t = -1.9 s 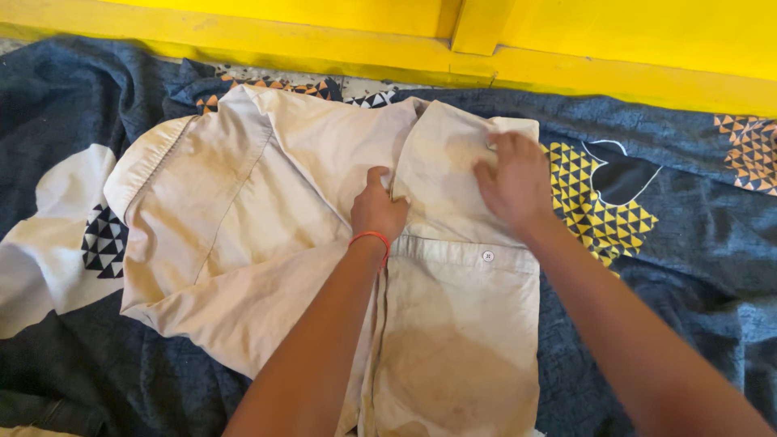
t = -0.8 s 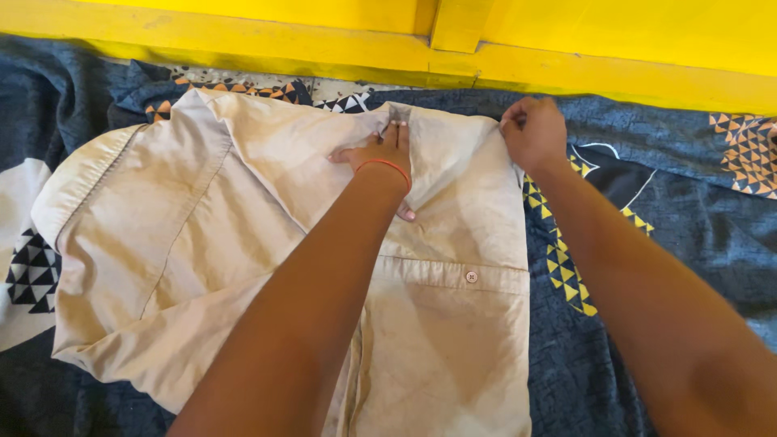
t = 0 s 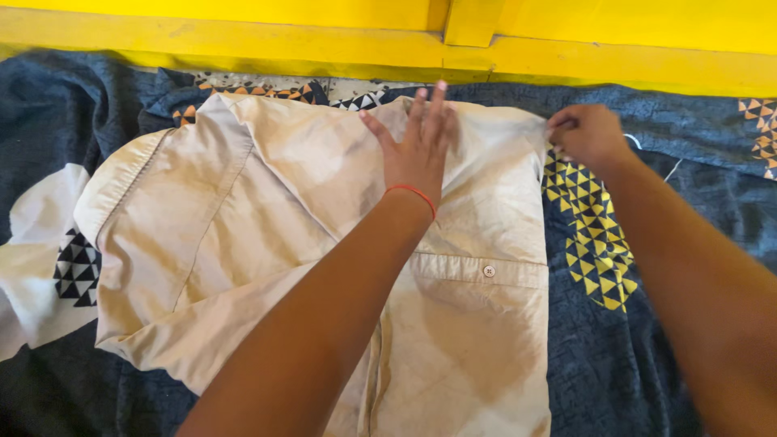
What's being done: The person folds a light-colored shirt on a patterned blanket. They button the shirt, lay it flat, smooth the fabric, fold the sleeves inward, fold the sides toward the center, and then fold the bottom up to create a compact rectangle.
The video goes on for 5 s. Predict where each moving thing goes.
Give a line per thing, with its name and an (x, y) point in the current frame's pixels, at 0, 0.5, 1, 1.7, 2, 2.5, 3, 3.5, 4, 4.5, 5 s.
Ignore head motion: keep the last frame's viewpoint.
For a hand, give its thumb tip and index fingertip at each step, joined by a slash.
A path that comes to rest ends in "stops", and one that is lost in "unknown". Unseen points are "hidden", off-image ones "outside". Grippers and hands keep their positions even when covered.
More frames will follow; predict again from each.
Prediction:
light beige button-up shirt: (338, 255) (334, 247) (328, 250) (328, 251) (328, 252) (346, 252) (344, 258) (337, 273) (345, 280) (349, 291) (346, 303)
left hand: (428, 153)/(446, 105) (419, 208)/(428, 105) (438, 139)/(428, 136) (405, 123)/(395, 110) (441, 168)/(435, 138) (465, 214)/(453, 176) (437, 246)/(416, 199) (437, 271)/(423, 223) (424, 366)/(415, 308) (422, 367)/(415, 313) outside/(426, 379)
right hand: (551, 134)/(548, 129) (460, 213)/(470, 171) (458, 207)/(468, 169) (459, 208)/(464, 171) (460, 209)/(467, 172) (465, 207)/(472, 168) (467, 217)/(473, 181) (454, 322)/(465, 271) (454, 323)/(464, 274) (456, 417)/(478, 352) (456, 419)/(479, 356)

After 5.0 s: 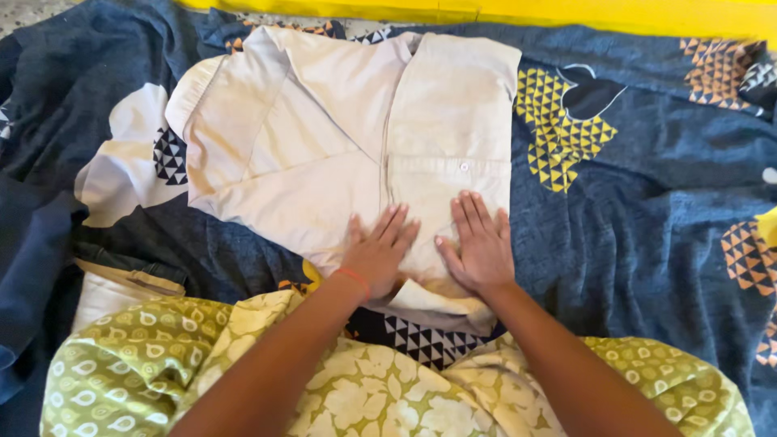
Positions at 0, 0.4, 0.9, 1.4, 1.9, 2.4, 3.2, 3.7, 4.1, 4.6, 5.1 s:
left hand: (401, 262)/(418, 216) (399, 283)/(414, 248) (418, 278)/(400, 287) (391, 318)/(389, 304) (395, 315)/(398, 304) (418, 330)/(405, 318) (394, 281)/(389, 256) (388, 255)/(388, 247) (394, 248)/(381, 250) (394, 254)/(378, 240) (382, 255)/(375, 247)
right hand: (439, 240)/(457, 198) (439, 238)/(455, 199) (465, 325)/(470, 301) (488, 328)/(482, 311) (489, 320)/(490, 312) (476, 327)/(474, 323) (462, 317)/(455, 252) (440, 297)/(435, 246) (437, 304)/(432, 243) (437, 312)/(431, 241) (439, 326)/(425, 247)

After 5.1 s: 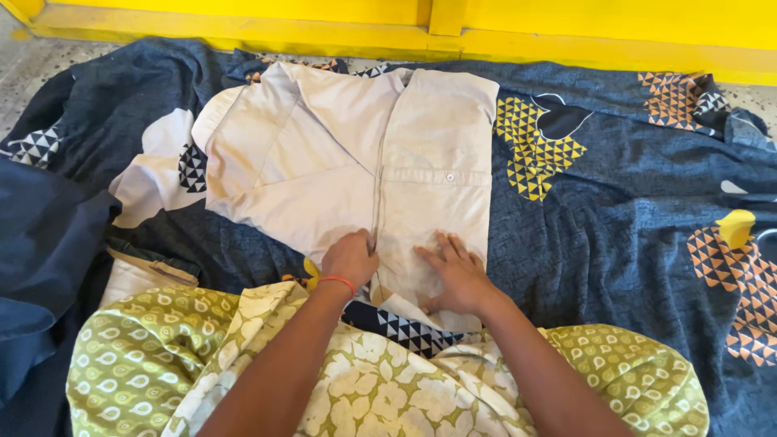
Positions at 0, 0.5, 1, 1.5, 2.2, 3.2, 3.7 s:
left hand: (377, 254)/(371, 248) (388, 320)/(385, 237) (392, 322)/(387, 231) (391, 321)/(387, 230) (392, 322)/(384, 231) (237, 156)/(201, 160) (279, 103)/(276, 87)
right hand: (427, 317)/(414, 246) (449, 309)/(445, 238) (441, 322)/(435, 247) (427, 318)/(413, 250) (413, 307)/(399, 236) (419, 299)/(387, 218) (415, 294)/(384, 215)

